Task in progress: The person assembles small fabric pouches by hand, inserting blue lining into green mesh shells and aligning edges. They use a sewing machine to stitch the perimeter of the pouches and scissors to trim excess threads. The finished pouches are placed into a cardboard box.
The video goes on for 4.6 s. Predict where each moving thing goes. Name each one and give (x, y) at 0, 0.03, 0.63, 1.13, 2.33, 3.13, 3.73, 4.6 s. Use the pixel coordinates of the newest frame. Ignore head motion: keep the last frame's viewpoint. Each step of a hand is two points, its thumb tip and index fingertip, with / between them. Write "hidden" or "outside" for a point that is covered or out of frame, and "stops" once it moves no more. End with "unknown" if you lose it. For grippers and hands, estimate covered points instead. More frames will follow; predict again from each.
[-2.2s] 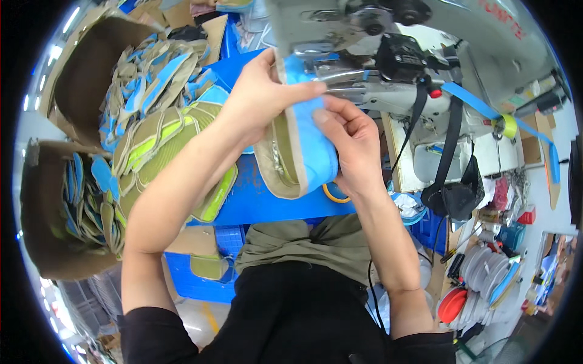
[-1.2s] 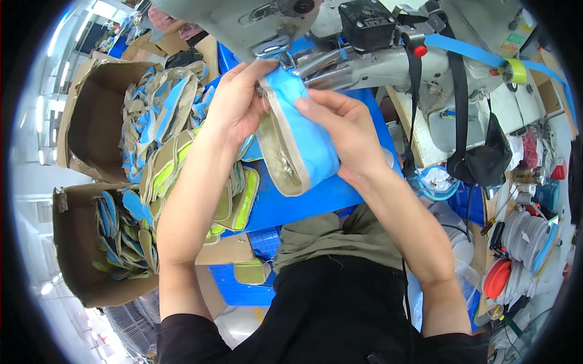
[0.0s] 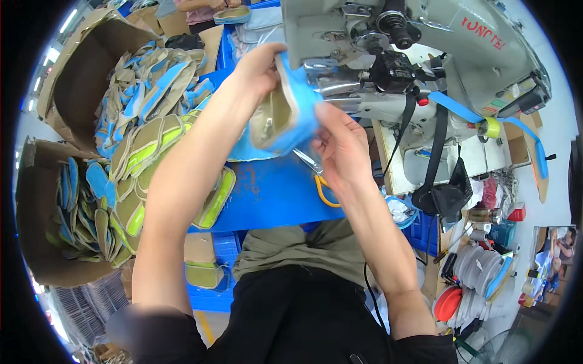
blue-lined green mesh pouch: (285, 111) (289, 107) (308, 86) (261, 125) (276, 175) (285, 207) (285, 207) (303, 217)
red and yellow scissors: (320, 177) (320, 177) (320, 177) (320, 177) (345, 187) (337, 175) stops
left hand: (292, 44)/(297, 45) (290, 42)/(295, 43) (284, 69)/(298, 84) (248, 130)/(252, 122) (290, 221)/(294, 210) (290, 303)/(297, 294) (277, 291)/(281, 285) (301, 180)/(304, 177)
right hand: (324, 111)/(317, 105) (323, 108)/(317, 105) (551, 70)/(552, 71) (527, 121)/(529, 112) (341, 196)/(357, 179) (342, 185)/(343, 168) (344, 183)/(348, 168) (332, 211)/(333, 201)

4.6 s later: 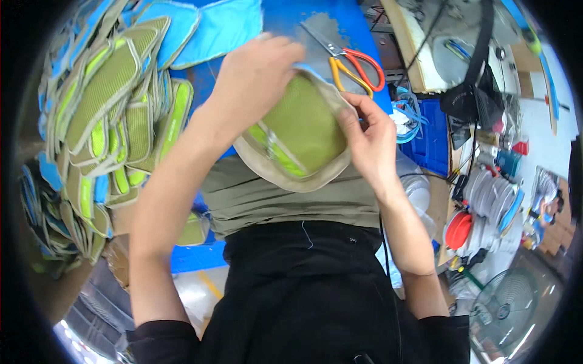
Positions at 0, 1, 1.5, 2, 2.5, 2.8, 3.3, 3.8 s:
blue-lined green mesh pouch: (296, 127) (323, 169) (313, 173) (323, 155) (336, 169) (341, 172) (339, 170) (334, 155)
left hand: (290, 69)/(295, 63) (293, 169)/(306, 168) (279, 154)/(291, 164) (308, 153)/(310, 145) (305, 159)/(320, 157) (309, 162)/(336, 160) (314, 160)/(337, 161) (319, 156)/(327, 145)
right hand: (341, 112)/(341, 98) (354, 135)/(371, 145) (342, 124)/(353, 142) (332, 132)/(338, 140) (361, 114)/(361, 146) (364, 108)/(366, 141) (365, 104)/(369, 136) (355, 177)/(369, 166)

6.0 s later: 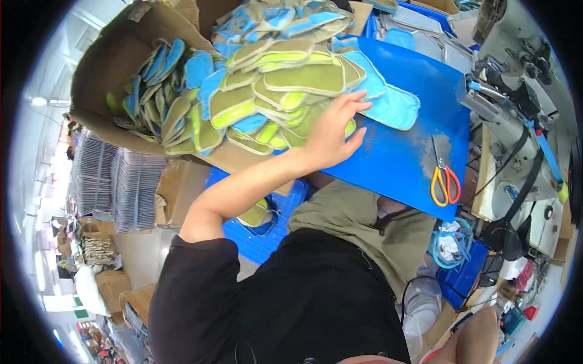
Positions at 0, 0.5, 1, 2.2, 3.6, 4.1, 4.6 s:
red and yellow scissors: (442, 173) (442, 173) (442, 173) (442, 173) (497, 156) (470, 143) (472, 144)
blue and beige fabric band: (305, 25) (321, 19) (316, 7) (437, 163) (424, 129) stops
left hand: (367, 129)/(375, 105) (310, 31)/(308, 22) (300, 12)/(298, 5) (397, 101)/(397, 85) (478, 97)/(473, 94) (474, 90)/(471, 91) (475, 91)/(472, 92)

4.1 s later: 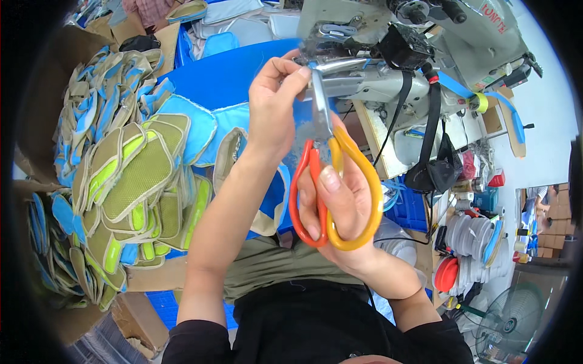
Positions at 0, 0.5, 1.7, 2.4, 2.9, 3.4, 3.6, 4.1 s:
red and yellow scissors: (328, 155) (331, 154) (327, 168) stops
blue and beige fabric band: (260, 187) (260, 187) (276, 186) (287, 206) (326, 214) (332, 218) (339, 220) (329, 216)
left hand: (303, 72)/(300, 74) (305, 72)/(302, 76) (237, 154)/(244, 151) (169, 93)/(197, 84) (218, 145)/(261, 132) (249, 158)/(260, 139) (244, 159)/(255, 138) (234, 162)/(245, 134)
right hand: (322, 172)/(325, 122) (331, 168)/(328, 123) (272, 176)/(290, 156) (292, 255)/(298, 242) (301, 220)/(308, 219) (296, 217)/(295, 208) (301, 216)/(303, 190) (295, 213)/(300, 203)

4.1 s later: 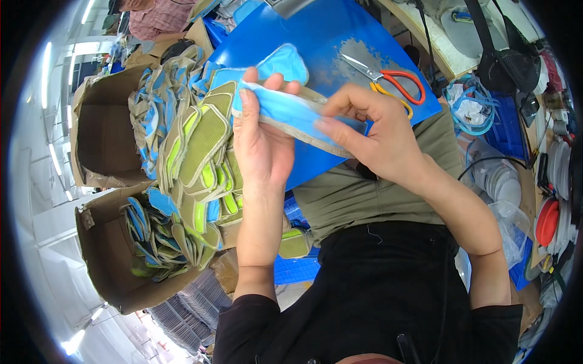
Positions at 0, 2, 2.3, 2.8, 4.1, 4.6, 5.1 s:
blue and beige fabric band: (299, 114) (295, 164) (293, 165) (301, 160) (288, 166) (261, 227) (329, 193)
left hand: (239, 99)/(250, 72) (321, 162)/(316, 153) (320, 160)/(316, 155) (317, 154)/(309, 152) (309, 160)/(294, 163) (312, 224)/(299, 206) (299, 112)/(293, 100)
right hand: (324, 131)/(331, 118) (342, 152)/(342, 143) (336, 149)/(335, 140) (343, 149)/(352, 139) (331, 155)/(334, 150) (334, 219)/(356, 197) (377, 206)/(382, 198)

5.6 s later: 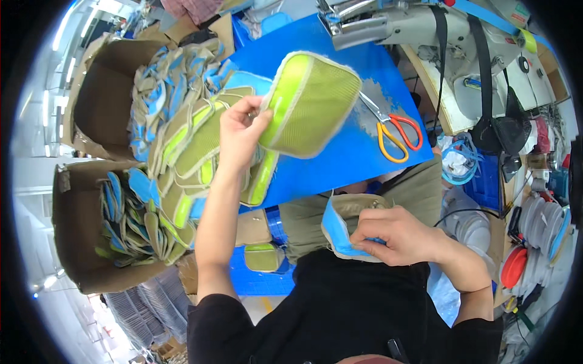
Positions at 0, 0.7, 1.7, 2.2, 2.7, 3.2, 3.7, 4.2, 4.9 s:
blue and beige fabric band: (351, 227) (349, 229) (353, 244) (351, 241) (354, 236) (355, 236) (354, 237) (358, 237) (363, 237)
green mesh panel with blue back: (308, 105) (272, 106) (332, 137) (328, 141) stops
left hand: (270, 113)/(273, 104) (240, 129)/(247, 101) (338, 135)/(329, 109) (344, 343)/(368, 361) (347, 325)/(358, 343) (339, 307)/(362, 328) (310, 328)/(350, 321) (320, 154)/(307, 133) (330, 116)/(335, 90)
right hand: (363, 246)/(360, 242) (348, 257)/(346, 253) (357, 271)/(352, 268) (353, 270)/(348, 268) (354, 268)/(350, 265) (354, 270)/(351, 266) (352, 271)/(350, 266) (353, 271)/(350, 267) (357, 270)/(356, 266)

